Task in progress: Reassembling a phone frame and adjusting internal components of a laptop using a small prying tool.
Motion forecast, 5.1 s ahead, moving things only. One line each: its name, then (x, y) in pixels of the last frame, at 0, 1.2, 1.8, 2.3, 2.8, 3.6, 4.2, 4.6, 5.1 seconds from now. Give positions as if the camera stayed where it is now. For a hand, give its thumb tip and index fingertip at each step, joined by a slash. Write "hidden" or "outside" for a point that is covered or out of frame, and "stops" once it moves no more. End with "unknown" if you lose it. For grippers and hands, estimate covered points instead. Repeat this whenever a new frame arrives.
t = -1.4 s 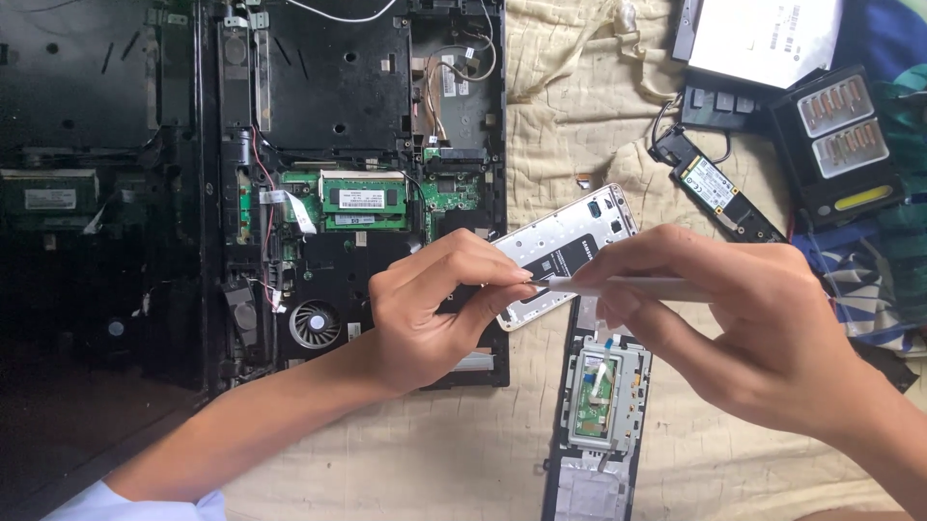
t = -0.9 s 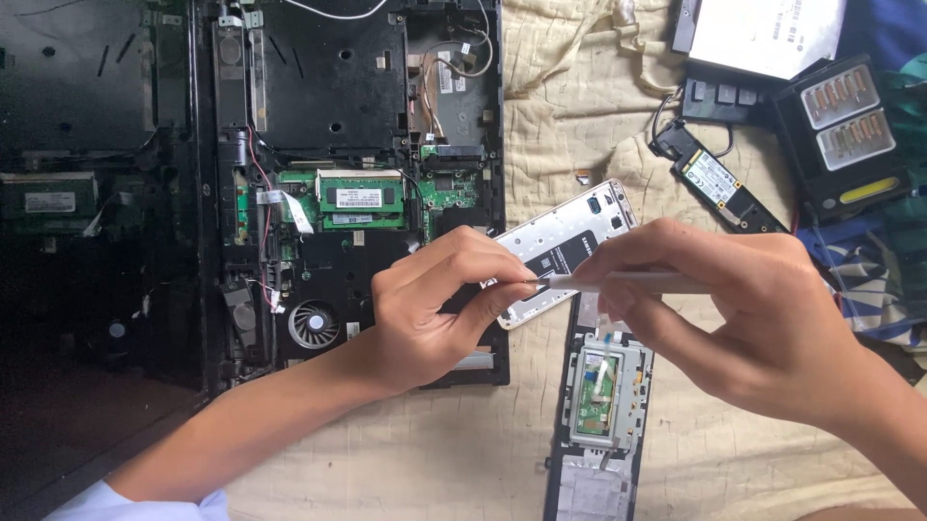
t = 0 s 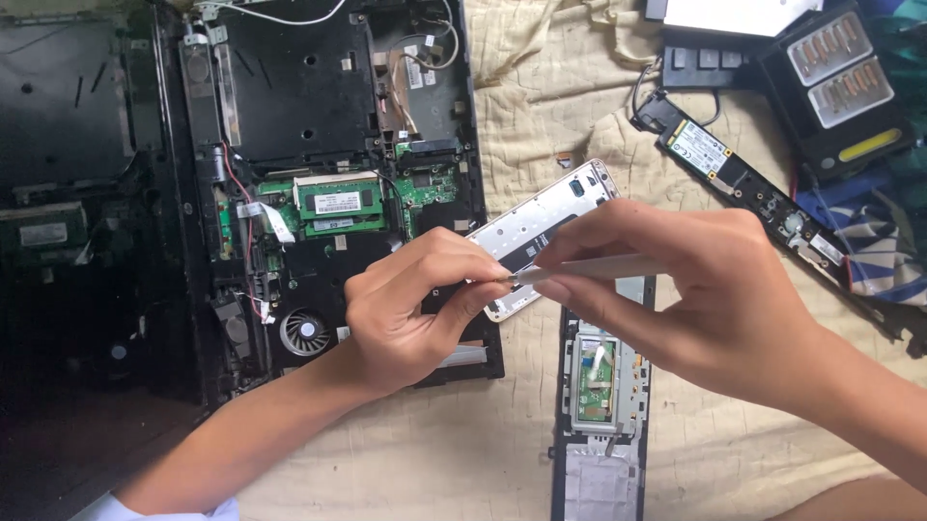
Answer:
silver Samsung phone frame: (533, 242) (554, 249) (550, 243) (542, 250) stops
slim silver screwdriver-like prying tool: (597, 268) (697, 158) (667, 212) (651, 221) (638, 229) (607, 235) (603, 227) (615, 233) (597, 232)
left hand: (508, 288)/(497, 275) (533, 308)/(542, 287) (535, 306)/(549, 273) (537, 318)/(548, 257) (531, 315)/(548, 256) (527, 311)/(548, 261) (529, 310)/(553, 269) (529, 314)/(560, 273) (526, 314)/(559, 276)
right hand: (557, 303)/(558, 271) (674, 157)/(664, 132) (649, 233)/(636, 215) (641, 238)/(624, 219) (639, 233)/(622, 211) (623, 225)/(609, 217) (624, 228)/(617, 216) (636, 242)/(618, 224) (623, 223)/(614, 195)

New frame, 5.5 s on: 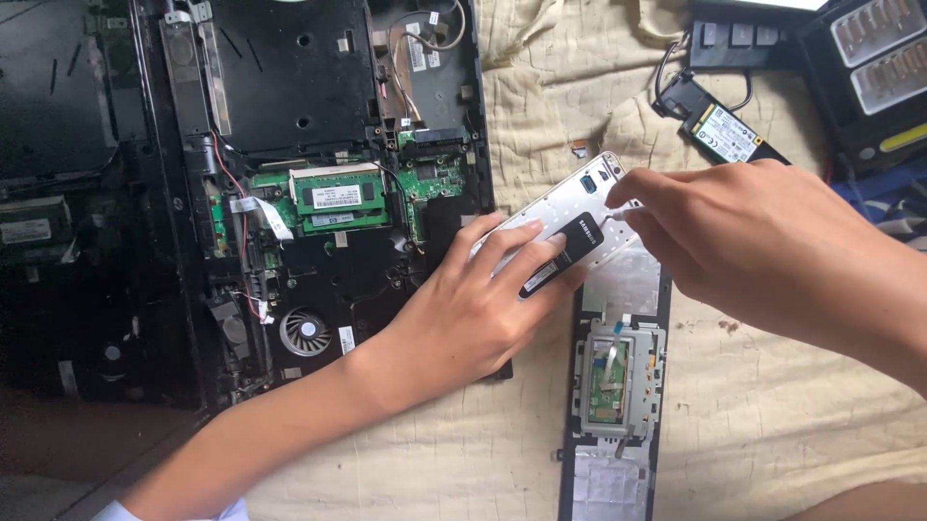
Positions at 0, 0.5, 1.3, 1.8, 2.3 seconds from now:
right hand: (649, 217)/(637, 198) (641, 223)/(643, 194) (642, 222)/(644, 190) (648, 209)/(641, 216) (639, 227)/(636, 224)

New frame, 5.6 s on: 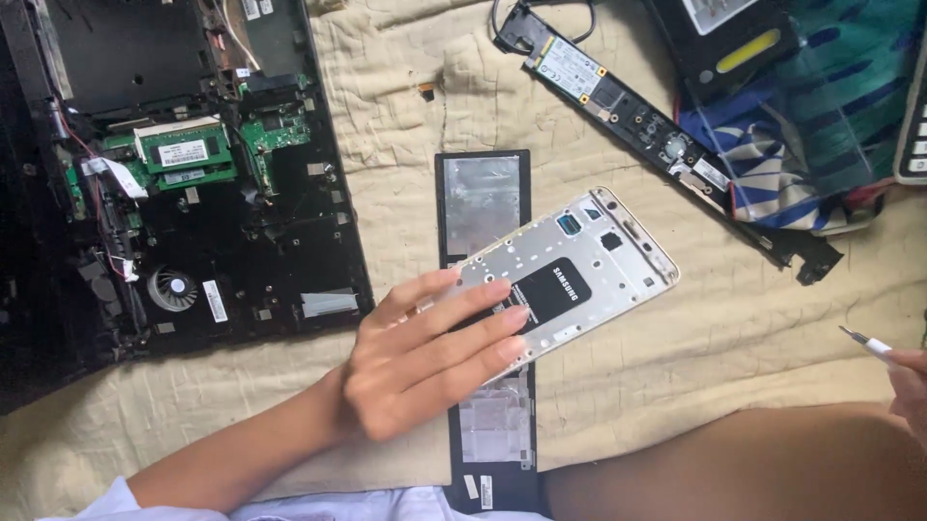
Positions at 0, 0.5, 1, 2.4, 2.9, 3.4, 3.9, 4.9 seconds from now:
silver Samsung phone frame: (545, 287) (497, 270) (520, 258) (515, 271) (523, 269) (522, 266) (522, 270) (530, 263)
slim silver screwdriver-like prying tool: hidden hidden (717, 283) hidden hidden hidden (606, 156) (593, 201)
small black and orange phone component: (427, 91) (427, 91) (427, 91) hidden (434, 80) hidden hidden (536, 213)
left hand: (508, 360)/(520, 343) (488, 326)/(505, 302) (495, 318)/(521, 289) (491, 357)/(515, 288) (494, 362)/(500, 289) (491, 362)/(500, 290) (489, 363)/(500, 292) (497, 359)/(506, 288)

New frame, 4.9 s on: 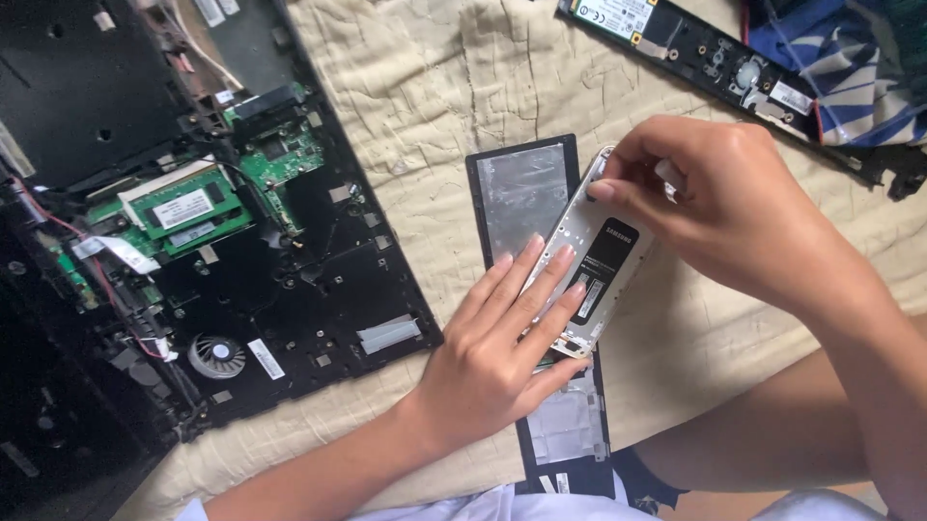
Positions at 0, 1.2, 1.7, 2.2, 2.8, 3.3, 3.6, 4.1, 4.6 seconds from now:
slim silver screwdriver-like prying tool: (669, 175) (721, 220) (640, 251) (634, 255) (617, 265) (619, 268) (609, 271) (619, 263) (635, 255)
right hand: (606, 198)/(615, 188) (702, 222)/(657, 173) (635, 255)/(590, 192) (623, 256)/(604, 204) (627, 236)/(602, 196) (623, 238)/(599, 197) (623, 242)/(601, 198) (630, 246)/(603, 200) (642, 245)/(603, 196)

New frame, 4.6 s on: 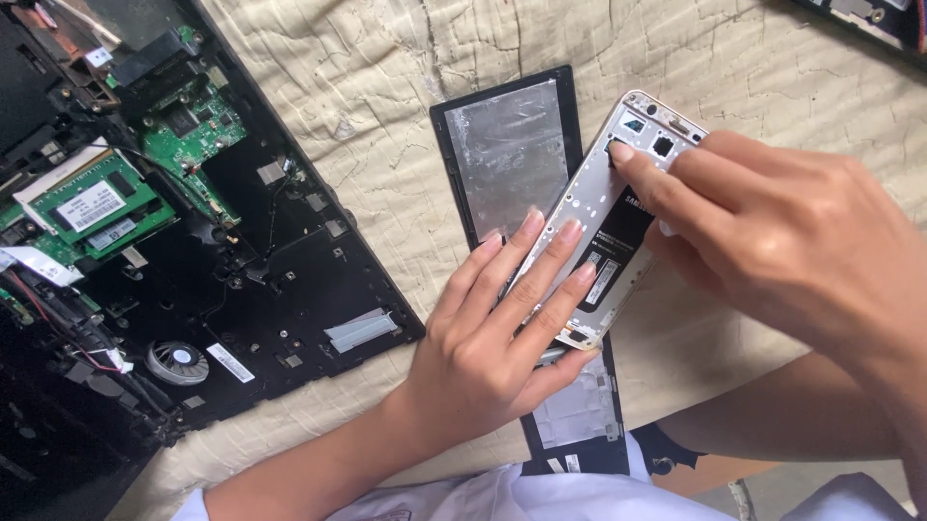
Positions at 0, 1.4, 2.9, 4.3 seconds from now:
silver Samsung phone frame: (608, 224) (611, 252) (632, 227) (631, 227)
slim silver screwdriver-like prying tool: (666, 226) (684, 210) (702, 242) (710, 243)
small black and orange phone component: (614, 149) hidden (630, 151) (634, 148)
left hand: (586, 350)/(587, 271) (585, 373)/(593, 283) (596, 347)/(607, 265) (596, 347)/(604, 266)
right hand: (676, 212)/(626, 150) (673, 229)/(641, 165) (660, 246)/(636, 157) (659, 261)/(633, 158)

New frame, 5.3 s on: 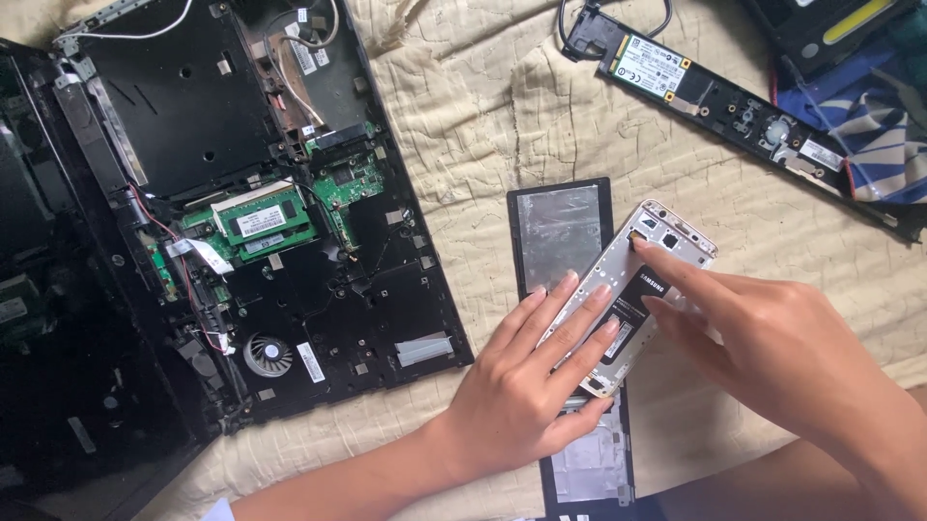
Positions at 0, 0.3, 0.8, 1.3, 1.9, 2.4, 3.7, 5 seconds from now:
silver Samsung phone frame: (632, 297) (631, 298) (631, 302) (640, 317) (627, 312) stops
slim silver screwdriver-like prying tool: (702, 318) (688, 298) (811, 246) (747, 225) (669, 262) (667, 250) (715, 254) (696, 243)
left hand: (604, 399)/(611, 324) (603, 400)/(610, 325) (602, 406)/(612, 330) (611, 423)/(619, 343) (605, 414)/(616, 334) (607, 420)/(616, 341) (598, 417)/(610, 337) (602, 414)/(614, 336)
right hand: (670, 327)/(642, 245) (669, 314)/(641, 240) (803, 283)/(824, 176) (742, 223)/(765, 224) (662, 287)/(649, 253) (685, 257)/(677, 229) (699, 266)/(687, 243) (689, 263)/(665, 251)

